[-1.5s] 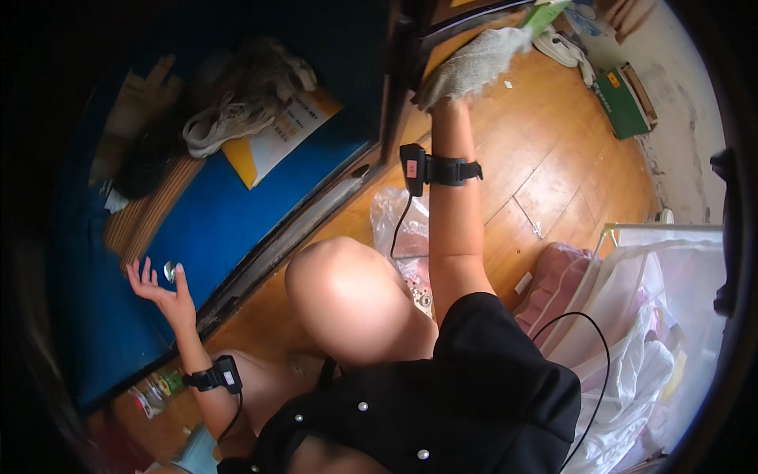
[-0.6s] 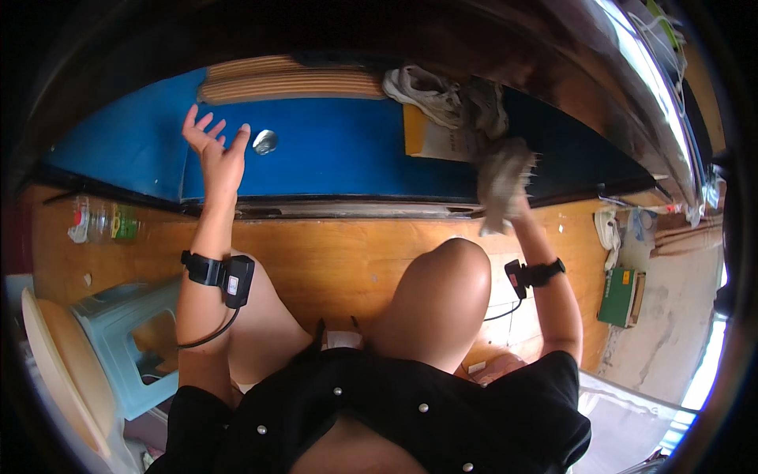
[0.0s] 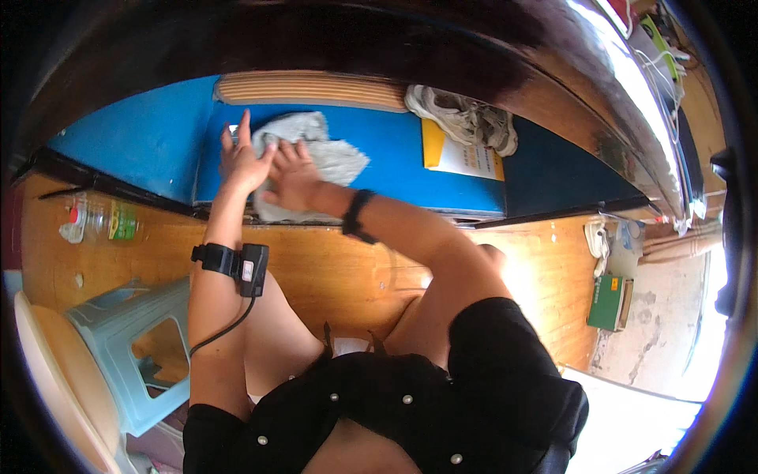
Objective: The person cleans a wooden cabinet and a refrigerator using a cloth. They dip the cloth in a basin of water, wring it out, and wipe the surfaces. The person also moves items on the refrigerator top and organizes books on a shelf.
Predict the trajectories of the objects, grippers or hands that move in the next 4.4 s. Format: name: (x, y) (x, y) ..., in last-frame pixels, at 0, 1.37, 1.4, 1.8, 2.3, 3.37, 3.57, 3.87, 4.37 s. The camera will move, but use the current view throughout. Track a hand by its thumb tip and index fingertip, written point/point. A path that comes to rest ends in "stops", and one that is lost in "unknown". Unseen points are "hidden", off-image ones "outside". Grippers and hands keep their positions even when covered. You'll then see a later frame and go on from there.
grey cleaning cloth: (310, 154) (229, 153) (227, 156) (340, 156) (351, 139) (397, 243) (407, 251) (513, 238) hidden
left hand: (269, 146)/(243, 110) (271, 156)/(239, 126) (270, 156)/(237, 126) (303, 158)/(270, 122) (334, 143)/(310, 113) (124, 325)/(109, 276) (74, 359)/(62, 325) (95, 440)/(81, 410) unknown
right hand: (263, 197)/(263, 159) (215, 186)/(223, 160) (213, 201)/(221, 174) (321, 198)/(321, 170) (309, 160)/(307, 149) (392, 238)/(387, 223) (433, 241)/(429, 241) (518, 238)/(509, 242) unknown

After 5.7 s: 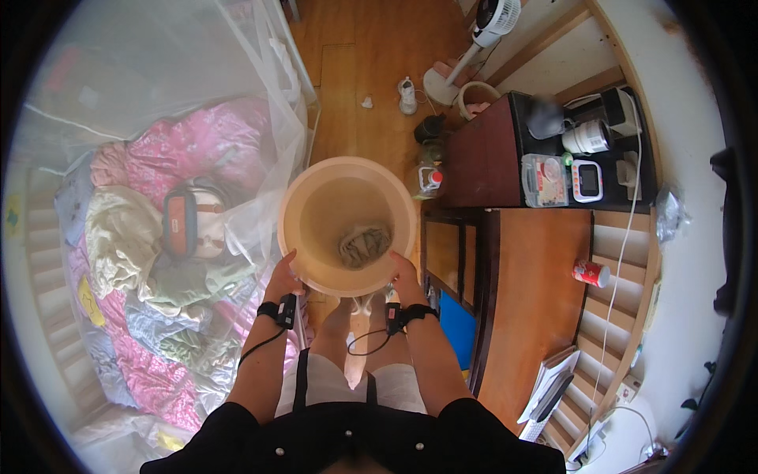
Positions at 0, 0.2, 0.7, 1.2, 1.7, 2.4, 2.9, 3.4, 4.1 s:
peach plastic basin: (348, 225) (346, 229) (342, 232) (330, 209) (310, 191) (329, 181) (334, 145) (329, 94) (347, 40)
light blue plastic stool: (372, 265) (372, 265) (372, 265) (372, 265) (372, 265) (389, 181) (399, 132) (393, 112) (354, 37)
left hand: (304, 265)/(304, 256) (298, 257)/(307, 255) (297, 276)/(299, 267) (283, 252)/(283, 241) (263, 244)/(264, 238) (278, 238)/(271, 212) (273, 198)/(273, 180) (275, 130)/(272, 123) (298, 53)/(289, 54)
right hand: (391, 251)/(391, 247) (387, 259)/(388, 253) (386, 268)/(383, 258) (374, 245)/(374, 235) (364, 221)/(363, 213) (366, 184)/(365, 183) (364, 144)/(368, 145) (358, 113)/(363, 116) (395, 76)/(401, 80)

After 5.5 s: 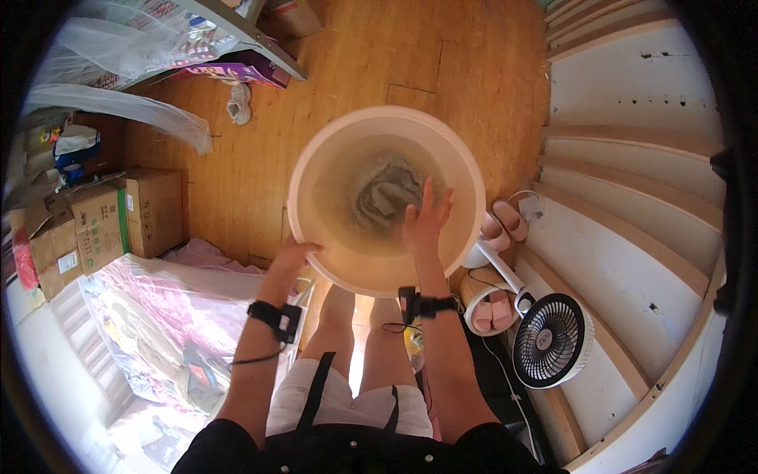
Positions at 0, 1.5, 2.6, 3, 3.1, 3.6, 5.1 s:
grey cleaning cloth: (386, 196) (394, 206) (370, 227) (375, 225) (376, 203) (360, 221) (382, 225)
left hand: (317, 245)/(309, 224) (364, 198)/(363, 198) (357, 199)/(376, 211) (346, 192)/(359, 199) (333, 188)/(343, 193) (353, 195)/(367, 200) (383, 229)/(382, 236)
right hand: (407, 210)/(424, 184) (424, 198)/(435, 185) (356, 231)/(366, 223) (402, 203)/(409, 201) (401, 210)/(413, 196) (379, 267)/(373, 242) (378, 206)/(386, 199)

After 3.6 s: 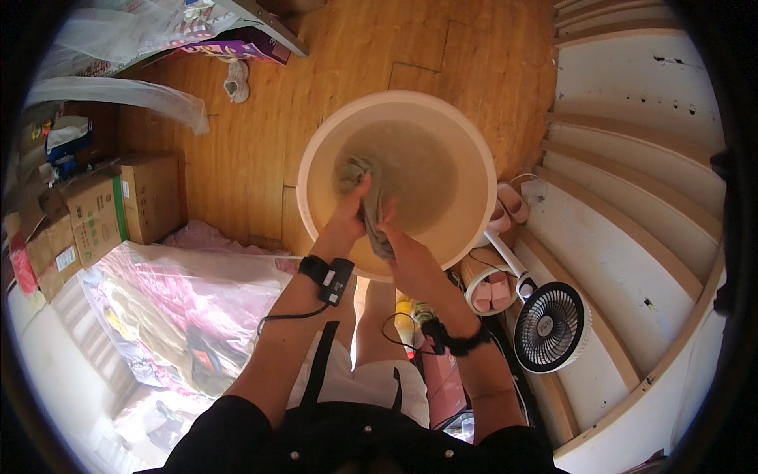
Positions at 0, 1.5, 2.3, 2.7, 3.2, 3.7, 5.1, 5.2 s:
grey cleaning cloth: (371, 204) (393, 209) (403, 214) (400, 191) (377, 220) (463, 394) (496, 429) (493, 428)
clear plastic cup: hidden hidden hidden hidden (472, 434) (472, 434) (440, 446) (431, 447)
left hand: (364, 177)/(376, 182) (395, 213)/(393, 220) (400, 223)/(403, 230) (386, 215)/(387, 212) (349, 208)/(361, 212) (463, 372)/(476, 358) (502, 437)/(512, 423) (502, 434)/(508, 421)
right hand: (391, 252)/(386, 227) (389, 190)/(398, 183) (407, 176)/(403, 181) (395, 174)/(401, 178) (396, 236)/(416, 212) (455, 424)/(470, 423) (430, 441)/(429, 435) (424, 442)/(422, 436)

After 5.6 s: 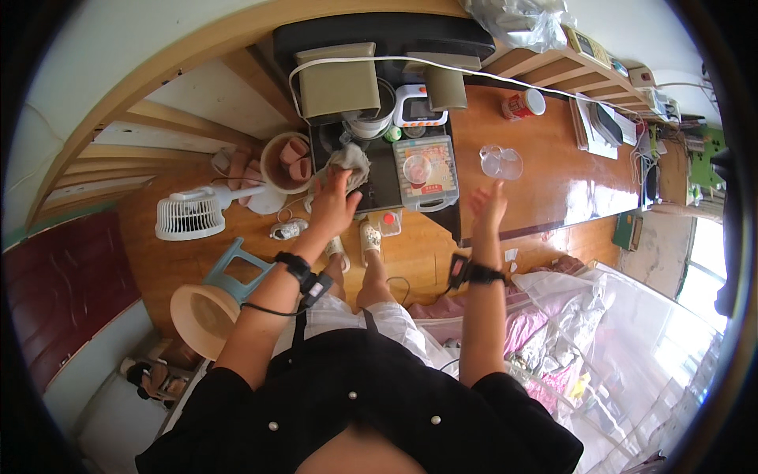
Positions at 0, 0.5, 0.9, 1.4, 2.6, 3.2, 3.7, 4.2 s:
grey cleaning cloth: (346, 166) (347, 159) (346, 158) (349, 163) (413, 166) (390, 173) (343, 173) (337, 173)
clear plastic case with handle: (426, 172) (425, 172) (431, 195) (484, 218) stops
white steel-lined kettle: (372, 116) (372, 116) (372, 116) (372, 116) (369, 116) (346, 141) (291, 216) (265, 232)
left hand: (355, 195)/(345, 168) (361, 191)/(345, 160) (362, 191)/(344, 160) (369, 200)/(350, 169) (346, 131)/(343, 137) (338, 160)/(337, 166) (289, 235)/(285, 227) (268, 247)/(268, 244)
right hand: (493, 179)/(484, 184) (440, 195)/(442, 201) (443, 224)/(447, 227) (486, 251)/(483, 249) (398, 174)/(432, 159) (390, 194)/(398, 171) (343, 134)/(357, 110) (325, 141)/(315, 119)

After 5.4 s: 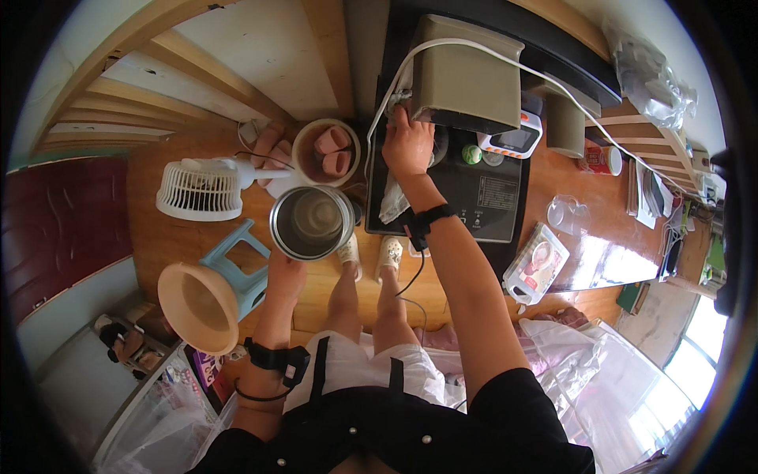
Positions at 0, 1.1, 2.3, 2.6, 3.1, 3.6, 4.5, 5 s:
grey cleaning cloth: (396, 166) (397, 138) (417, 293) (485, 214) (443, 107) (494, 63) (468, 124) (507, 109)
white steel-lined kettle: (311, 222) (341, 222) (377, 156) (402, 138) hidden hidden hidden (450, 153)
white power cable: (486, 50) (486, 50) (486, 50) (486, 50) (486, 50) (455, 33) (492, 50) (515, 37)
left hand: (303, 244)/(303, 233) (324, 239)/(321, 219) (354, 176)/(352, 178) (379, 142)/(371, 152) (386, 162)/(383, 134) (375, 122)/(298, 66) (411, 123)/(354, 43) (459, 82)/(392, 9)
right hand: (389, 130)/(395, 111) (423, 118)/(429, 100) (426, 297)/(424, 275) (484, 233)/(494, 208) (411, 159)/(437, 116) (414, 99)/(477, 68) (493, 83)/(541, 74) (529, 101)/(563, 89)

